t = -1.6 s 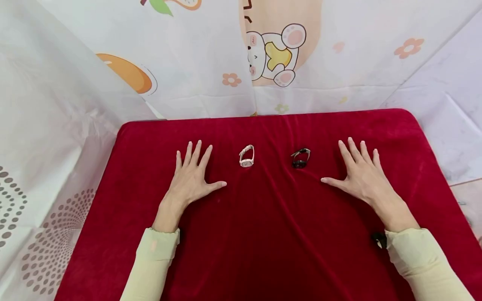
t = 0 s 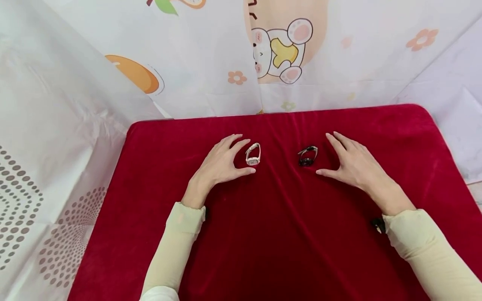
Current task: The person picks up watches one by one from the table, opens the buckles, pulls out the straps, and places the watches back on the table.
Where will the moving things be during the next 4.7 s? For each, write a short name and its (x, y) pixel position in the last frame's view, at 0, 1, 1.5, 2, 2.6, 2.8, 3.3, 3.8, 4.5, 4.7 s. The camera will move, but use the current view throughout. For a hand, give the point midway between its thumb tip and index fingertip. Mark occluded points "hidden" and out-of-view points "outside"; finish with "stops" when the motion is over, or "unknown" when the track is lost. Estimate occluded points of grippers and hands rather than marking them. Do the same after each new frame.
left hand: (250, 156) (268, 152) (277, 153) (286, 155) (292, 155) (294, 154) (299, 157) stops
right hand: (323, 154) (315, 153) stops

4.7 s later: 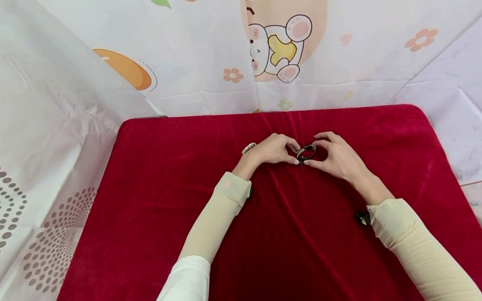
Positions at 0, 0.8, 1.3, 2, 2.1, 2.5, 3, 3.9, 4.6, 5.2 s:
black wristwatch: (305, 155) (304, 150) (304, 146) (304, 146) (304, 146) (302, 146) (300, 146) stops
left hand: (299, 158) (301, 148) (301, 144) stops
right hand: (310, 154) (310, 149) (310, 146) (313, 142) (313, 142) (312, 143) (311, 145) (308, 147) stops

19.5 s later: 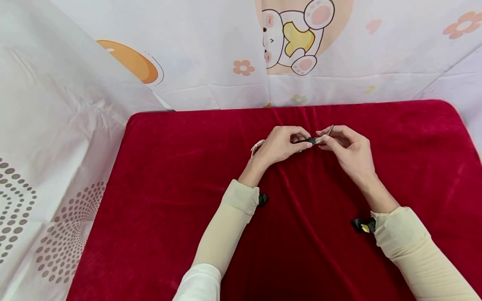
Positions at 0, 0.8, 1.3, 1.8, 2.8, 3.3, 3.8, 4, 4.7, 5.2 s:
black wristwatch: (313, 141) (312, 141) (312, 140) (310, 142) (310, 145) (308, 147) (309, 146) (309, 146) (308, 151) (307, 151)

